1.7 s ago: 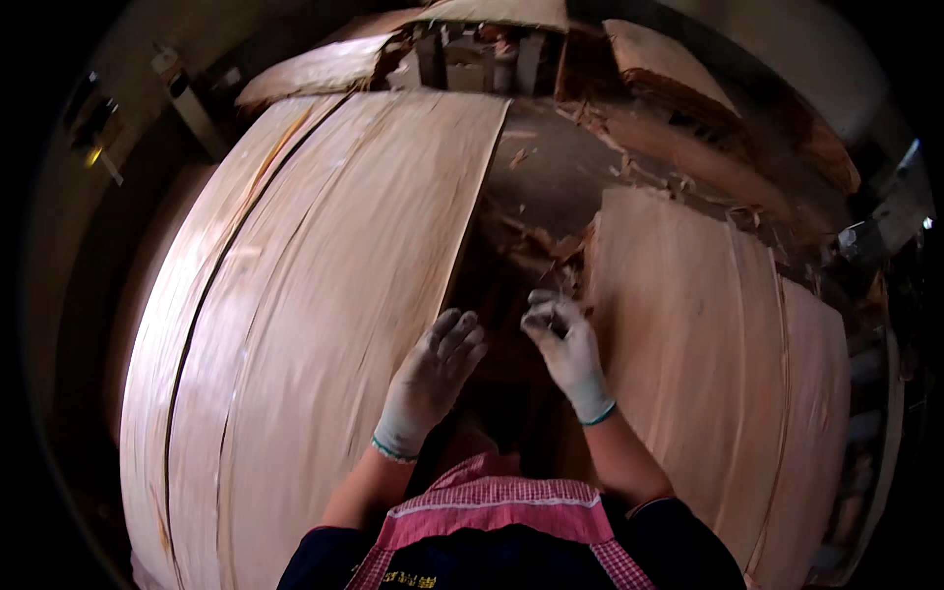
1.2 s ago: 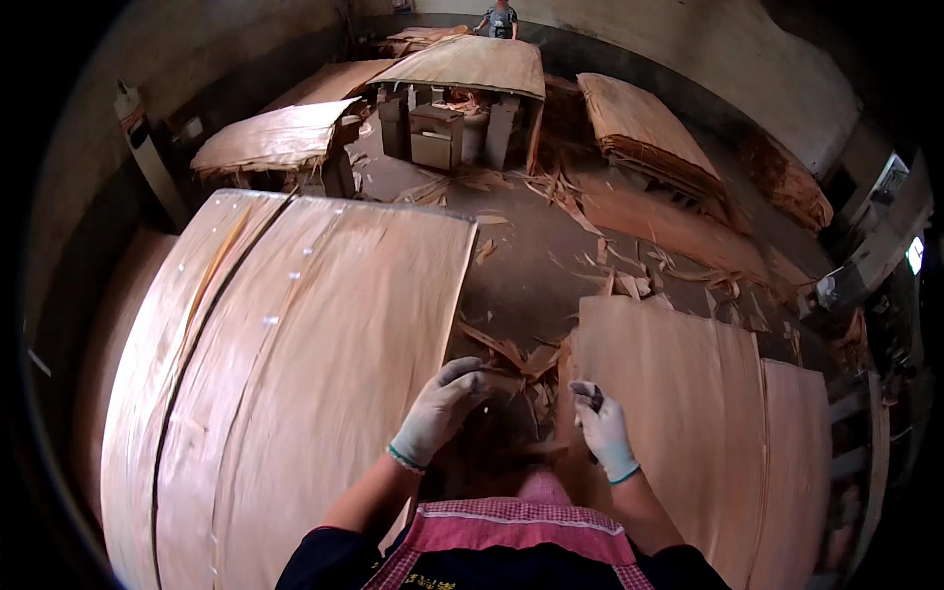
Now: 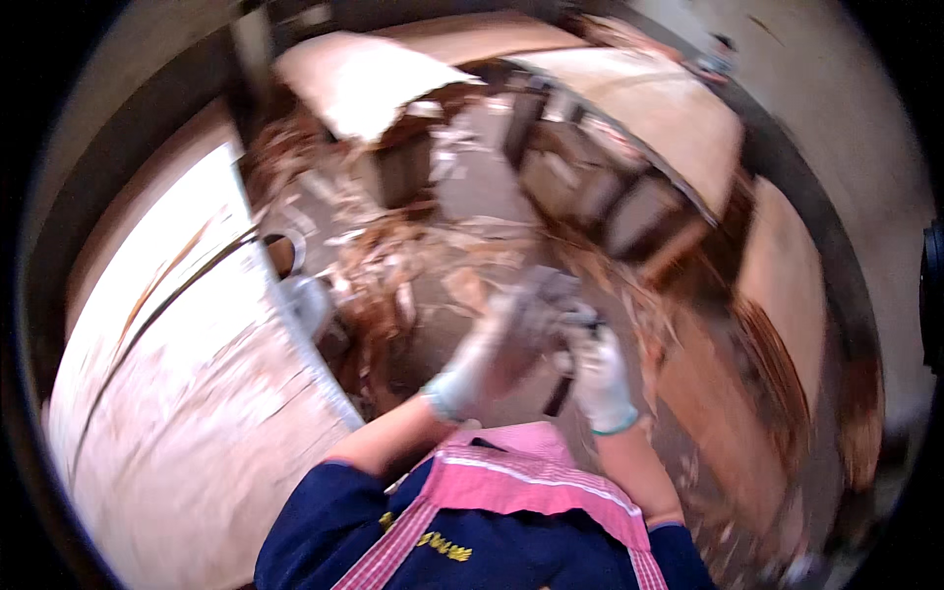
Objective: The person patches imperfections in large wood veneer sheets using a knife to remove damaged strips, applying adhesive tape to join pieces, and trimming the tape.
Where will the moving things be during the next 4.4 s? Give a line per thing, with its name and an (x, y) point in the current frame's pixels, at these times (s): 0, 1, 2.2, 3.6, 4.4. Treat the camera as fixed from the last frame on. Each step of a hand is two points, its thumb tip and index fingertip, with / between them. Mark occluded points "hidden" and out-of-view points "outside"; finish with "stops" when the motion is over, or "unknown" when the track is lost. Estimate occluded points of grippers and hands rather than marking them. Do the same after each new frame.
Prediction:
small dark knife: (562, 386) (386, 162) (238, 143) (166, 193) (129, 283)
left hand: (504, 299)/(553, 283) (266, 251)/(274, 246) (230, 315)/(224, 329) (192, 272)/(190, 287) (249, 214)/(262, 210)
right hand: (568, 337)/(567, 320) (375, 155)/(372, 162) (237, 144)/(243, 147) (165, 193)/(170, 192) (127, 279)/(125, 285)

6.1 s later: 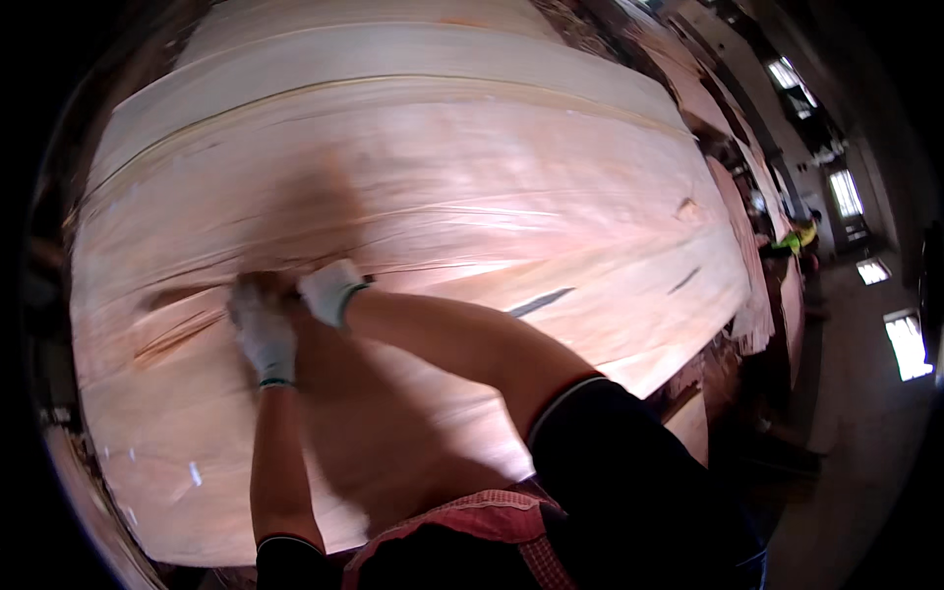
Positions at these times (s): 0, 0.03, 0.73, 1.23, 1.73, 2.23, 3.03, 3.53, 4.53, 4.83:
small dark knife: (302, 289) (313, 288) (550, 243) (542, 242) (643, 224) (675, 221) (726, 206) (686, 229) (754, 496) (687, 470)
long thin veneer strip: (184, 317) (167, 311) (377, 209) (358, 192) (367, 206) (620, 189) (680, 174) (665, 216) (710, 346) (686, 350)
left hand: (262, 297)/(244, 276) (261, 297)/(243, 276) (496, 255)/(496, 239) (509, 236)/(504, 227) (507, 243)/(489, 225) (632, 217)/(625, 201) (666, 214)/(662, 199) (683, 211)/(680, 201) outside (651, 564)/(644, 568)
right hand: (310, 298)/(315, 293) (325, 296)/(330, 292) (558, 247)/(556, 241) (555, 246)/(550, 245) (635, 228)/(628, 221) (679, 225)/(673, 223) (726, 211)/(725, 212) (688, 228)/(687, 222) (750, 492)/(747, 495) (690, 477)/(684, 472)

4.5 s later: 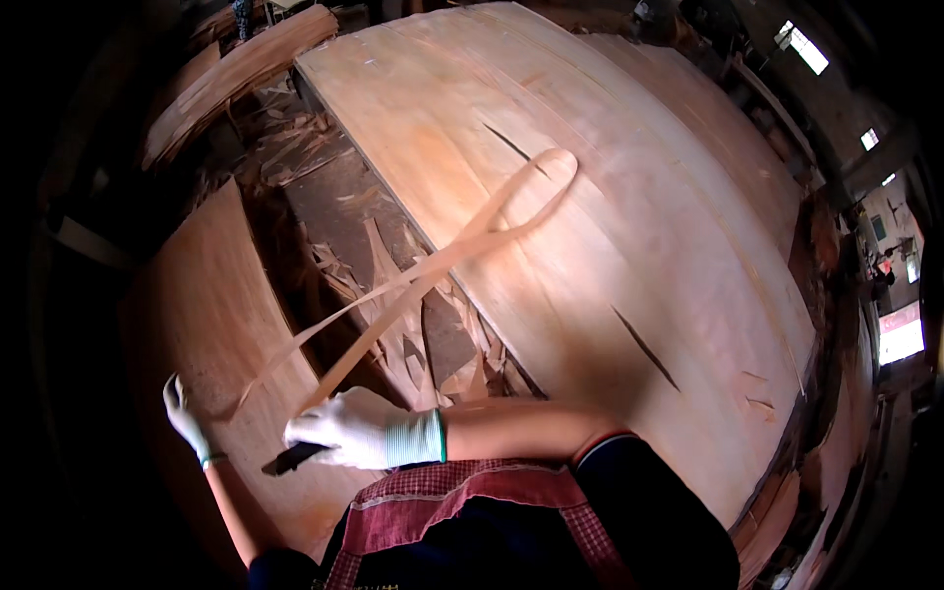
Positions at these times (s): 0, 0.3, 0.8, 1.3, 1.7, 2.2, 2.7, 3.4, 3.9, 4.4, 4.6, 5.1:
small dark knife: (292, 457) (396, 282) (563, 198) (366, 96) (505, 173) (502, 278) (402, 239) (541, 19) outside outside outside (382, 57)
long thin veneer strip: (558, 156) (541, 158) (471, 170) (461, 110) (473, 156) (507, 215) (485, 229) stops
white tape strip: hidden hidden hidden hidden hidden hidden outside (538, 3) (516, 9) outside (423, 2) (380, 60)
left hand: (186, 369)/(185, 360) (251, 313)/(249, 307) (278, 115)/(286, 119) (343, 56)/(356, 62) (352, 79)/(361, 86) (416, 60)/(421, 68) outside (536, 0)/(544, 9) (501, 39)/(510, 53) outside outside (377, 43)/(379, 44)
right hand: (308, 443)/(302, 423) (383, 287)/(392, 285) (550, 200)/(564, 197) (357, 103)/(360, 103) (481, 168)/(501, 168) (492, 264)/(504, 278) (408, 220)/(450, 237) outside/(559, 14) outside outside outside (379, 55)/(382, 59)

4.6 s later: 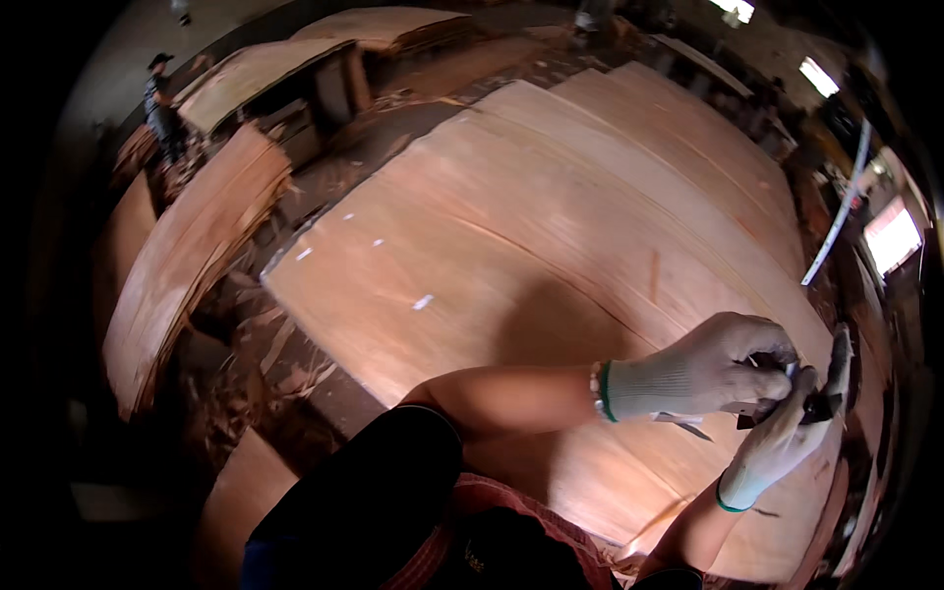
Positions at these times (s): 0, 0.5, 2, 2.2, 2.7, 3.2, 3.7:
small dark knife: (804, 409) (405, 282) (496, 278) (518, 295) (520, 314) (533, 303) (576, 404)
white tape strip: (681, 422) (407, 292) (486, 267) (497, 288) (501, 307) (501, 312) (534, 381)
left hand: (772, 386)/(771, 372) (375, 240)/(376, 239) (464, 218)/(469, 210) (494, 252)/(506, 245) (509, 257)/(521, 257) (511, 275)/(528, 274) (582, 271)/(591, 261)
right hand: (802, 374)/(828, 337) (399, 279)/(404, 284) (494, 256)/(495, 262) (521, 271)/(520, 276) (527, 288)/(521, 294) (530, 295)/(530, 300) (590, 382)/(584, 383)

